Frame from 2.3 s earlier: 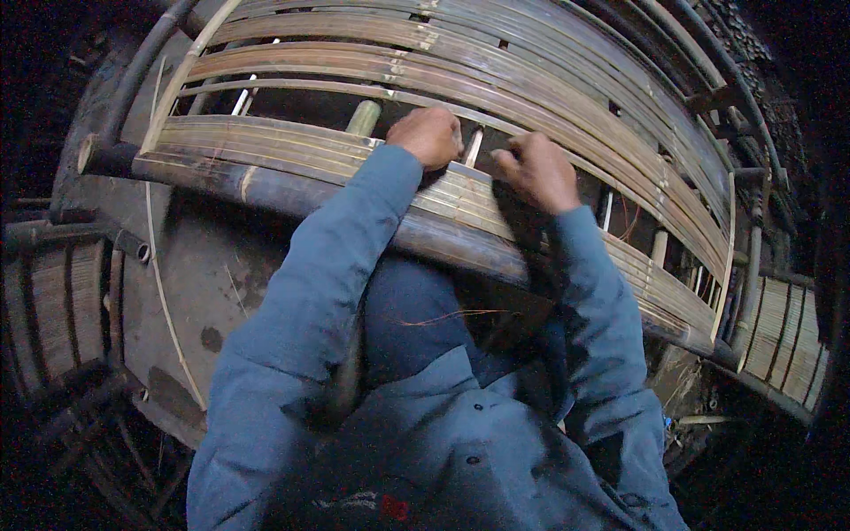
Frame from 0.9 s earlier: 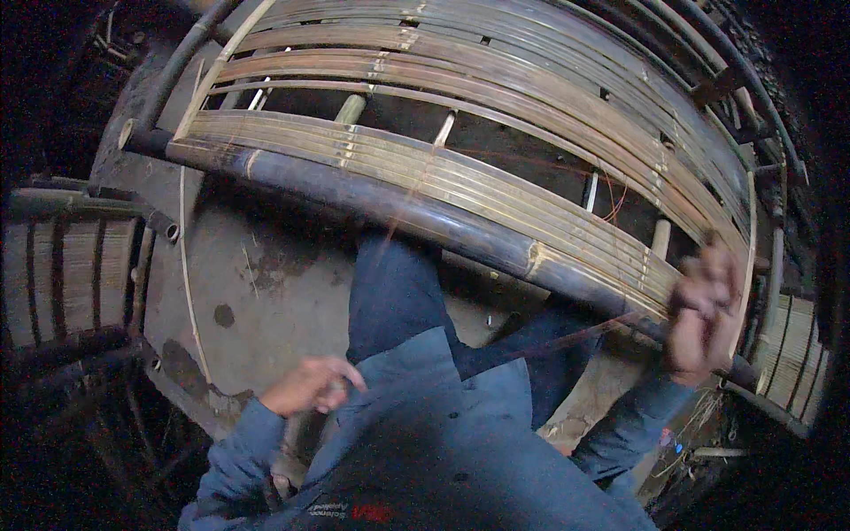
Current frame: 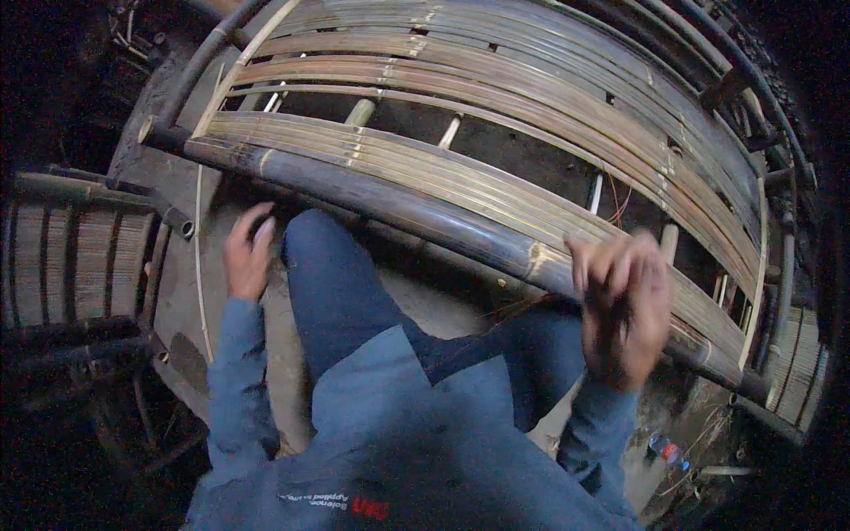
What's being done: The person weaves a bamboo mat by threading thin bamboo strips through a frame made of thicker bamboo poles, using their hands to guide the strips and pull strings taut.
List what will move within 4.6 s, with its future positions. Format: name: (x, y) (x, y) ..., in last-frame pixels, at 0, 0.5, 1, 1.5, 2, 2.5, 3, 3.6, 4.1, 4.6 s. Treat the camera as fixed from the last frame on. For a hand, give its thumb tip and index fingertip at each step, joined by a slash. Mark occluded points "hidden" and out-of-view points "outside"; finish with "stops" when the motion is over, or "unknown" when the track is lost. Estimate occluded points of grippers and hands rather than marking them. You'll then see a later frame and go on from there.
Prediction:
thin copper-colored string: (525, 305) (503, 382) hidden hidden hidden hidden hidden hidden hidden hidden
thin copper-colored string: (246, 139) (243, 136) (266, 189) (267, 133) (254, 227) (330, 201) (275, 139) (283, 120) (208, 161) (236, 182)
left hand: (269, 222)/(267, 207) (256, 149)/(241, 135) (290, 286)/(294, 279) (284, 132)/(281, 123) (265, 105)/(270, 98) (280, 119)/(293, 108) (259, 90)/(265, 94) (283, 107)/(288, 77) (138, 217)/(149, 224) (214, 348)/(226, 351)
right hand: (652, 264)/(614, 290) (660, 389)/(666, 380) (279, 170)/(277, 188) outside/(464, 46) (336, 152)/(337, 142) (290, 106)/(300, 102) (277, 93)/(274, 99) (406, 53)/(412, 25) (354, 90)/(332, 99) (302, 149)/(293, 170)

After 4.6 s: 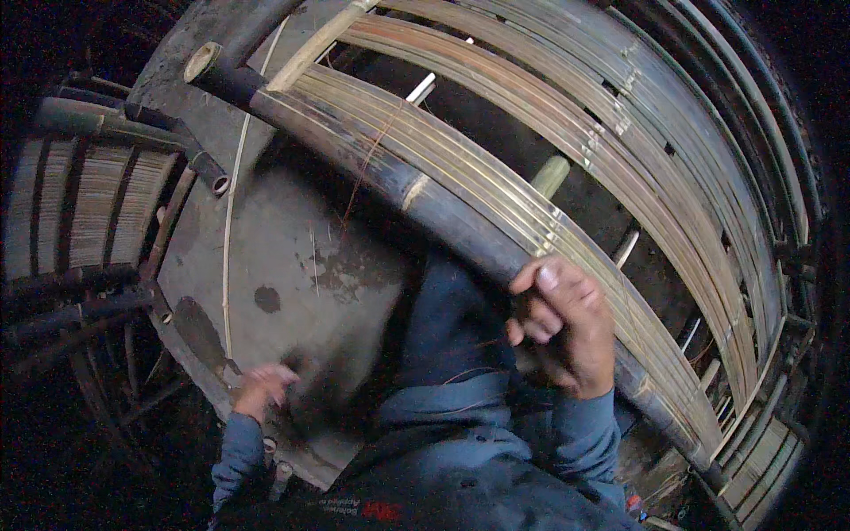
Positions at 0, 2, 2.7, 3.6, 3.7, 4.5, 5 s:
thin copper-colored string: (359, 192) (409, 232) (547, 360) (515, 312) (489, 275) (370, 274) (481, 351)
right hand: (551, 263)/(525, 280) (632, 291)/(615, 295) (660, 403)/(597, 357) (704, 286)/(702, 279) (699, 288)/(695, 282) (493, 368)/(474, 367) (705, 371)/(700, 364)

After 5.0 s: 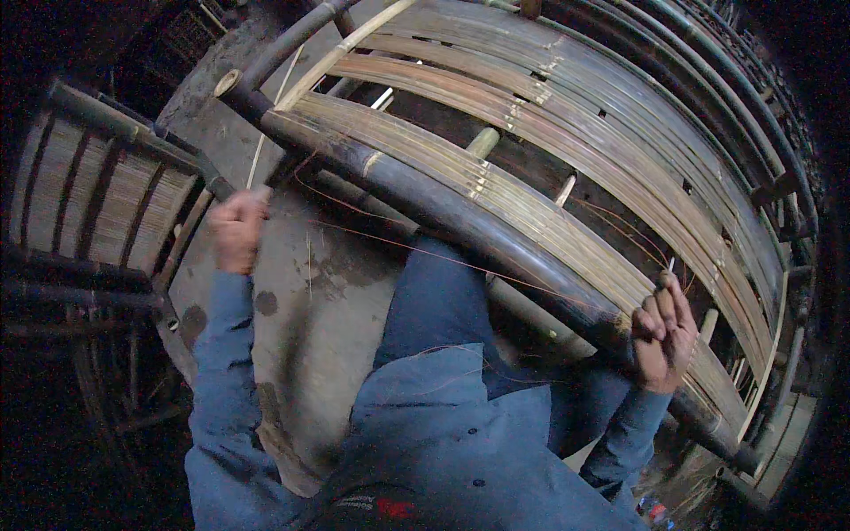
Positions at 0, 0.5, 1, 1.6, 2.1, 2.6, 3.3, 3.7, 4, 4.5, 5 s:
thin copper-colored string: (412, 248) (359, 316) (459, 272) (441, 271) (462, 284) (422, 215) (521, 311) (384, 246) (372, 274) (354, 235) (398, 213)
right hand: (682, 283)/(671, 272) (497, 227)/(470, 230) (594, 269)/(572, 272) (618, 261)/(595, 266) (595, 282)/(574, 291) (598, 256)/(576, 261) (569, 425)/(563, 410) (511, 362)/(509, 336) (449, 171)/(453, 155) (645, 227)/(649, 213) (455, 169)/(443, 181)

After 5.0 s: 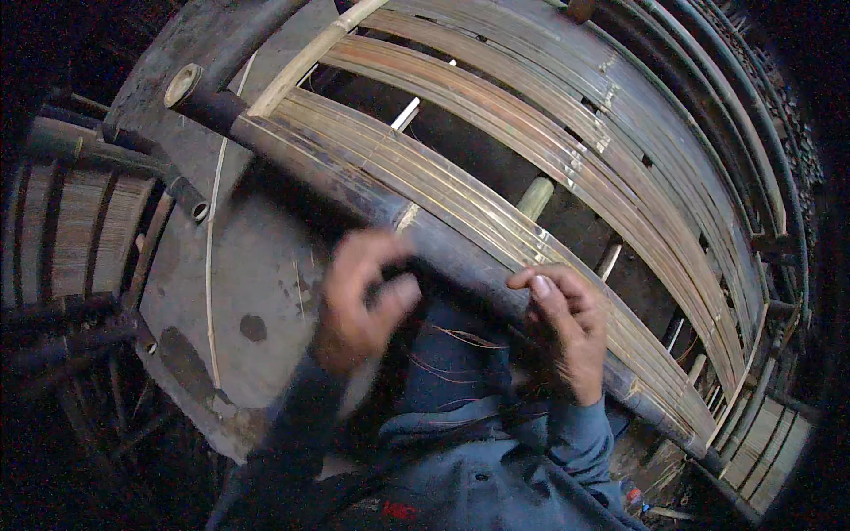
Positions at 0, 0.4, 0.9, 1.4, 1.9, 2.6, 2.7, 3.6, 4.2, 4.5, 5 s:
thin copper-colored string: (458, 332) (491, 282) (569, 281) (549, 295) (501, 235) (453, 204) (453, 211) (515, 238) (444, 277) (383, 270) (412, 286)
long thin bamboo strip: (618, 238) (618, 238) (592, 281) (606, 267) (607, 267) stops
left hand: (427, 294)/(426, 264) (434, 227)/(421, 219) (371, 105)/(379, 70) (352, 110)/(350, 98) (383, 108)/(370, 111) (396, 125)/(412, 118) (391, 122)/(397, 118) (492, 259)/(496, 216) (318, 442)/(317, 438) (326, 458)/(327, 451) (378, 255)/(432, 257)
right hand: (531, 285)/(509, 286) (529, 323)/(507, 323) (551, 372)/(540, 367) (547, 378)/(536, 375) (721, 371)/(711, 373) (421, 119)/(430, 120) (415, 120)/(426, 121) (767, 333)/(770, 268) (455, 322)/(430, 306) (546, 322)/(511, 321) (383, 433)/(395, 424)

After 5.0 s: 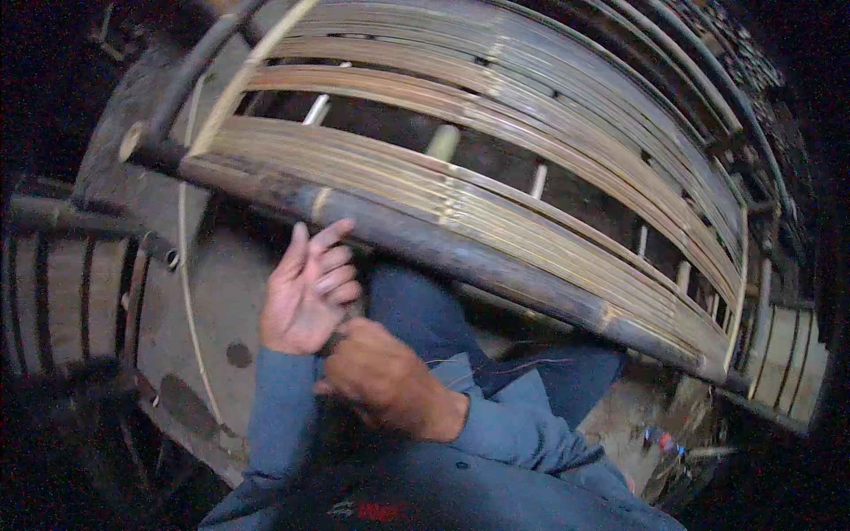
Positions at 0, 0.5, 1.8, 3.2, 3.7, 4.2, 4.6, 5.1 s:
thin copper-colored string: hidden (552, 238) (550, 274) (564, 292) (556, 262) (542, 213) (594, 227) (641, 236)
thin copper-colored string: (312, 232) (303, 157) stops
left hand: (303, 230)/(353, 223) (198, 286)/(190, 279) (588, 338)/(586, 338) (522, 192)/(517, 182) (519, 188)/(516, 182) (542, 179)/(541, 183) (554, 186)/(541, 187) (515, 334)/(505, 284)
right hand: (331, 392)/(337, 378) (567, 259)/(578, 253) (585, 425)/(572, 424) (576, 212)/(569, 192) (539, 197)/(544, 201) (552, 206)/(544, 190) (688, 293)/(694, 292) (781, 314)/(776, 273)

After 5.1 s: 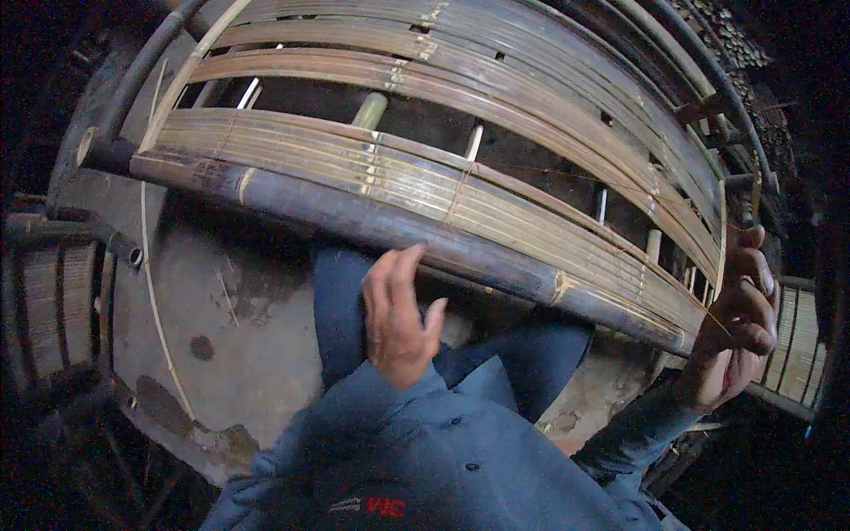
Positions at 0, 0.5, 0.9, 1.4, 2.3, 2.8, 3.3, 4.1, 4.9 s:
thin copper-colored string: (584, 186) (657, 257) (528, 355) (390, 281) (533, 335) (443, 349) (446, 223) stops
thin copper-colored string: (614, 243) (614, 243) (614, 243) (614, 243) (614, 243) (614, 243) (614, 243) (662, 335) (637, 323)
left hand: (451, 306)/(432, 251) (138, 253)/(122, 189) (424, 312)/(418, 307) (284, 476)/(293, 474) (453, 419)/(455, 411) (444, 186)/(440, 145) (479, 323)/(498, 298) (644, 327)/(650, 301) (632, 316)/(651, 299)
right hand: (770, 278)/(762, 227) (732, 355)/(713, 283) (701, 352)/(676, 294) (503, 304)/(481, 301) (629, 258)/(604, 268) (645, 298)/(617, 318) (573, 355)/(581, 342) (716, 421)/(704, 427) (662, 382)/(670, 380)

